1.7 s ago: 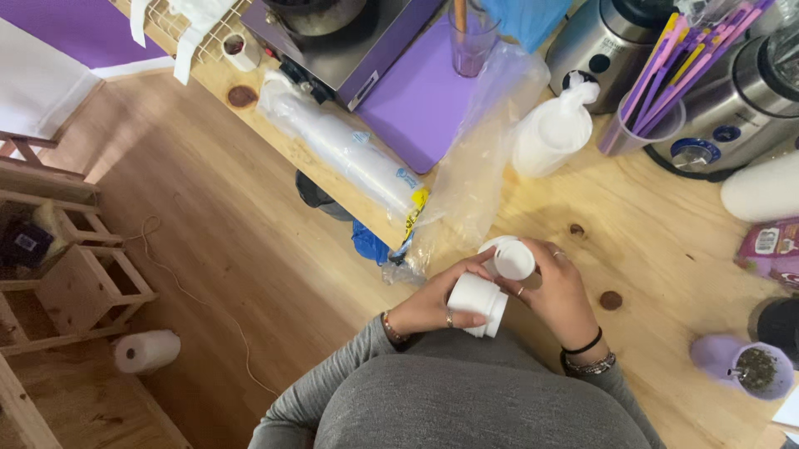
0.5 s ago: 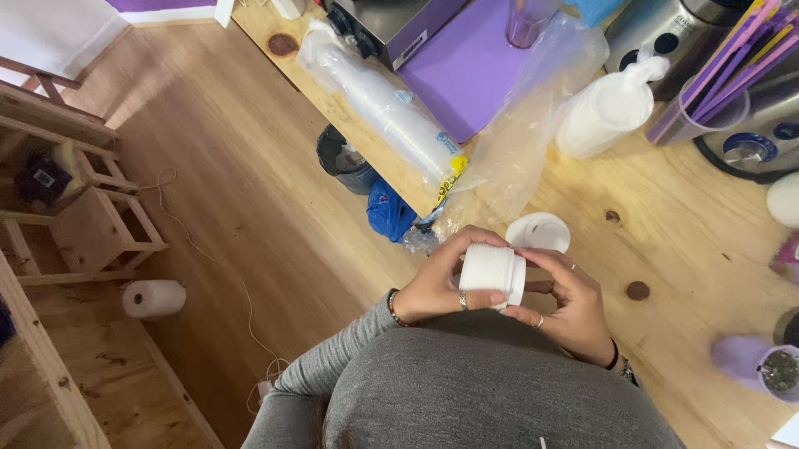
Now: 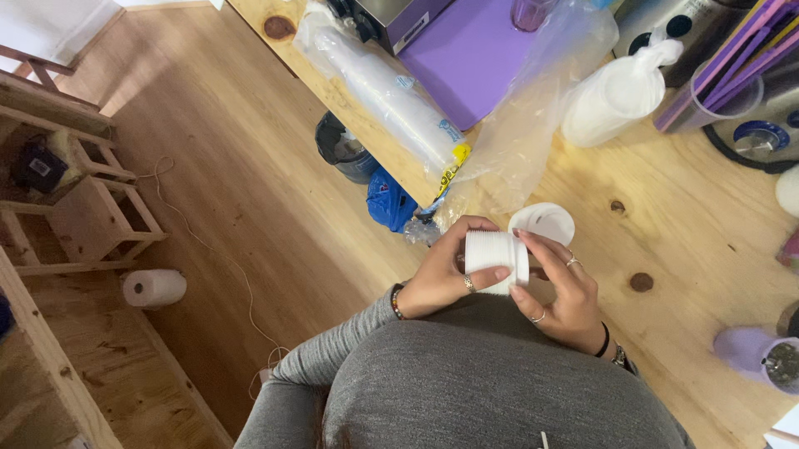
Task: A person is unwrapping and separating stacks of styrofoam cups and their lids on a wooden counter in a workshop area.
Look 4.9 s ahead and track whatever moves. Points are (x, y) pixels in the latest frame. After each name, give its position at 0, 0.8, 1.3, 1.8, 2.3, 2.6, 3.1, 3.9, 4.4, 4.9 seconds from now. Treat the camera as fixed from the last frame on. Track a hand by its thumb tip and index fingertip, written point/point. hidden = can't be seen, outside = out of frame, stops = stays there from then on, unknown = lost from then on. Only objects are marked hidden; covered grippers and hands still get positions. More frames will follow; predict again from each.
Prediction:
stack of white cup lids: (494, 261) (494, 256) (492, 254) (488, 255) (476, 249) (473, 251) (476, 253) (490, 256) (493, 271) (472, 248)
white plastic cup lid: hidden hidden hidden (522, 258) (558, 227) (560, 227) (553, 227) (552, 226) (552, 226) hidden
left hand: (506, 271)/(495, 227) (506, 265)/(488, 227) (503, 271)/(488, 224) (502, 279)/(490, 226) (484, 261)/(473, 215) (480, 264)/(470, 220) (485, 266)/(475, 222) (499, 279)/(488, 223) (499, 289)/(496, 235) (480, 252)/(469, 218)
right hand: (510, 284)/(525, 234) (511, 276)/(518, 228) (509, 278)/(518, 229) (506, 288)/(530, 236) (534, 245)/(565, 209) (541, 246)/(572, 208) (530, 236)/(572, 217) (543, 253)/(568, 223) (498, 308)/(518, 243) (545, 259)/(578, 208)

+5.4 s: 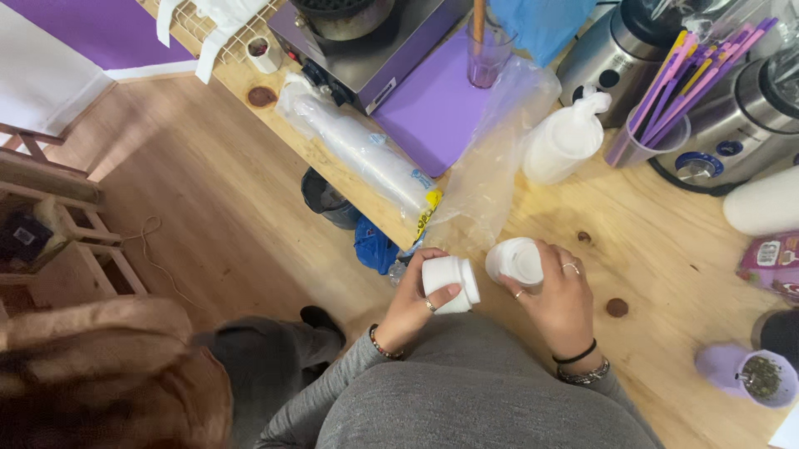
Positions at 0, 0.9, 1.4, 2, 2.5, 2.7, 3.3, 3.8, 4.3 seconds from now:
stack of white cup lids: (449, 284) (463, 287) (471, 307) (468, 309) (471, 288) (467, 292) (443, 282) (432, 299) (439, 300)
purple mate cup with metal straw: (747, 373) (747, 373) (747, 373) (747, 373) (747, 373) (747, 373) (724, 286) (648, 305) (601, 355)
left hand: (457, 285)/(444, 257) (472, 302)/(458, 257) (483, 333)/(472, 274) (475, 320)/(469, 276) (472, 299)/(471, 263) (471, 302)/(469, 266) (452, 291)/(442, 255) (441, 304)/(430, 271) (448, 306)/(436, 272)
right hand: (503, 279)/(538, 242) (505, 280)/(538, 241) (476, 346)/(484, 280) (476, 347)/(483, 282) (752, 410)/(770, 425) (708, 385)/(787, 406) (681, 287)/(752, 280) (683, 265)/(647, 266) (630, 341)/(589, 307)

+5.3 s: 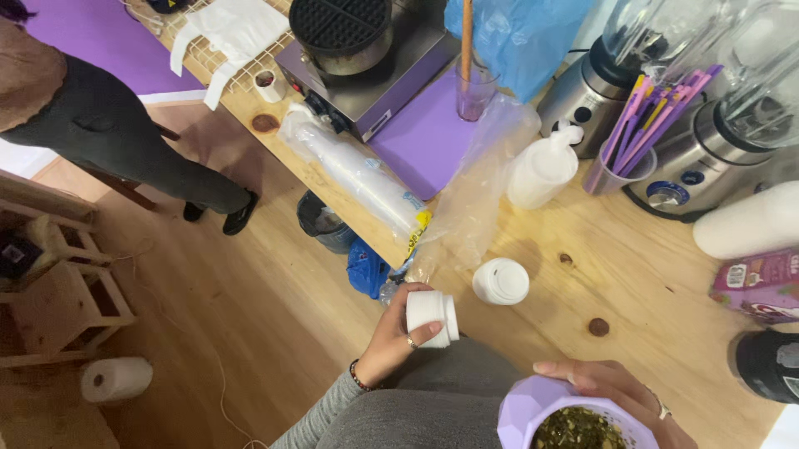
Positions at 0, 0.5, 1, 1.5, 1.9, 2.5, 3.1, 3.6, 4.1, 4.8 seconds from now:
stack of white cup lids: (432, 318) (432, 314) (424, 297) (441, 289) (447, 286) (463, 302) (443, 327) (443, 327) (451, 325) (433, 323)
purple mate cup with metal straw: (576, 422) (573, 414) (615, 332) (651, 324) stops
left hand: (440, 324)/(430, 293) (439, 321)/(431, 290) (430, 311)/(421, 271) (451, 318)/(439, 266) (455, 310)/(447, 259) (468, 326)/(468, 276) (449, 330)/(448, 304) (449, 333)/(445, 302) (458, 330)/(449, 299) (442, 326)/(428, 301)
right hand: (593, 434)/(577, 377) (585, 418)/(570, 364) (602, 342)/(638, 302) (616, 319)/(672, 319) (656, 367)/(721, 352) (458, 345)/(477, 280) (450, 362)/(460, 300) (454, 363)/(461, 300) (465, 343)/(467, 295) (506, 301)/(535, 265)

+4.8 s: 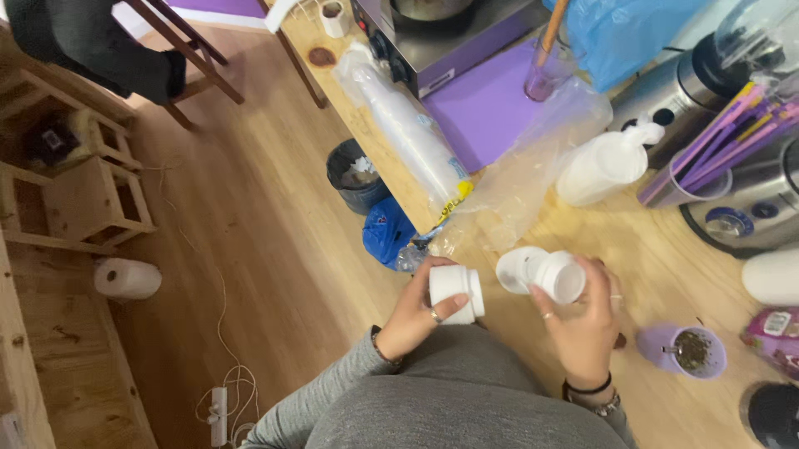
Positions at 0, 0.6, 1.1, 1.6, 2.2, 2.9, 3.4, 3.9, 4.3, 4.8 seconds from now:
stack of white cup lids: (456, 293) (463, 302) (469, 305) (466, 296) (469, 289) (481, 301) (484, 300) (489, 299) (482, 284) (477, 281)
white plastic cup lid: (562, 277) (538, 269) (535, 270) (532, 270) (535, 267) (535, 267) (535, 267) (535, 267) (535, 267) hidden
white plastic cup lid: hidden hidden hidden hidden hidden hidden hidden hidden (520, 286) (544, 267)
left hand: (465, 298)/(455, 270) (474, 301)/(466, 276) (481, 301)/(474, 278) (478, 292)/(471, 271) (479, 296)/(471, 262) (483, 308)/(485, 277) (487, 308)/(491, 276) (493, 305)/(498, 273) (492, 291)/(491, 261) (491, 281)/(479, 259)
right hand: (533, 290)/(574, 260) (519, 287)/(553, 252) (516, 280)/(553, 258) (519, 282)/(551, 258) (509, 307)/(514, 263) (487, 332)/(497, 280) (485, 337)/(501, 276) (489, 335)/(505, 277) (496, 319)/(516, 263) (523, 285)/(558, 246)

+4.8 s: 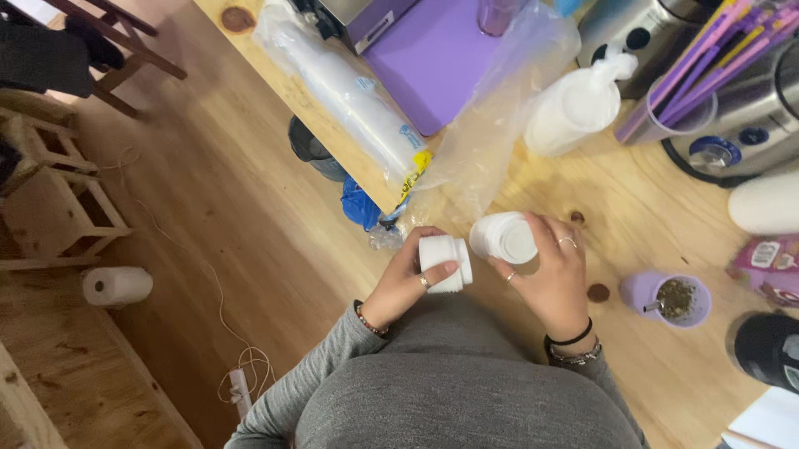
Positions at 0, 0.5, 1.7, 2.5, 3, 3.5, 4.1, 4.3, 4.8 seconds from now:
stack of white cup lids: (444, 263) (441, 269) (447, 286) (432, 268) (433, 271) (433, 276) (436, 281) (434, 279) (441, 281)
left hand: (458, 263)/(445, 237) (454, 271)/(443, 242) (458, 306)/(448, 259) (433, 273)/(419, 215) (431, 269)/(420, 214) (434, 277)/(431, 229) (443, 294)/(434, 250) stops
right hand: (495, 256)/(527, 212) (489, 249)/(531, 222) (452, 319)/(457, 259) (452, 289)/(456, 244) (454, 290)/(456, 252) (451, 295)/(455, 259) (436, 312)/(445, 256) (436, 311)/(445, 254) (445, 301)/(444, 258)

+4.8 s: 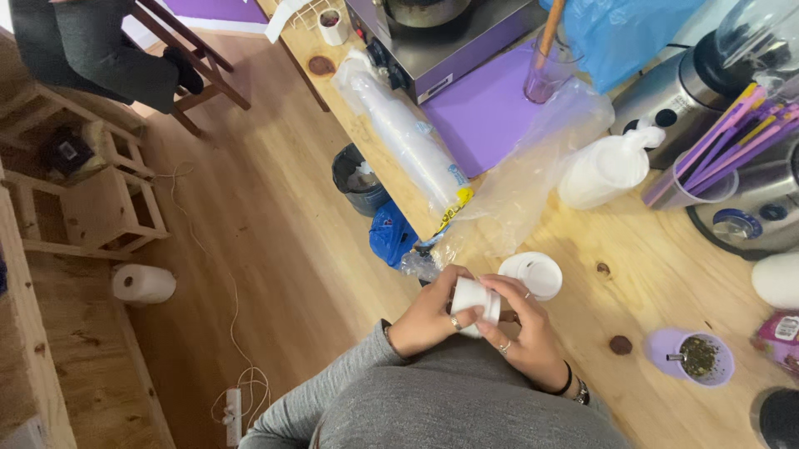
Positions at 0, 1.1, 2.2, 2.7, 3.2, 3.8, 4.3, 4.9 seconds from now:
stack of white cup lids: (474, 306) (471, 315) (476, 322) (467, 306) (470, 311) (471, 310) (473, 302) (475, 309)
white plastic cup lid: hidden hidden (506, 324) (564, 287) (544, 279) stops
left hand: (476, 312)/(471, 282) (474, 315)/(462, 287) (480, 323)/(483, 297) (468, 296)/(471, 284) (475, 298)/(475, 283) (474, 301)/(474, 286) (475, 297)/(474, 283) (483, 316)/(479, 286)
right hand: (477, 323)/(480, 285) (479, 324)/(475, 292) (494, 339)/(493, 299) (538, 309)/(572, 266) (527, 297)/(564, 264) (521, 290)/(558, 265) (534, 302)/(555, 276) (469, 344)/(485, 284)

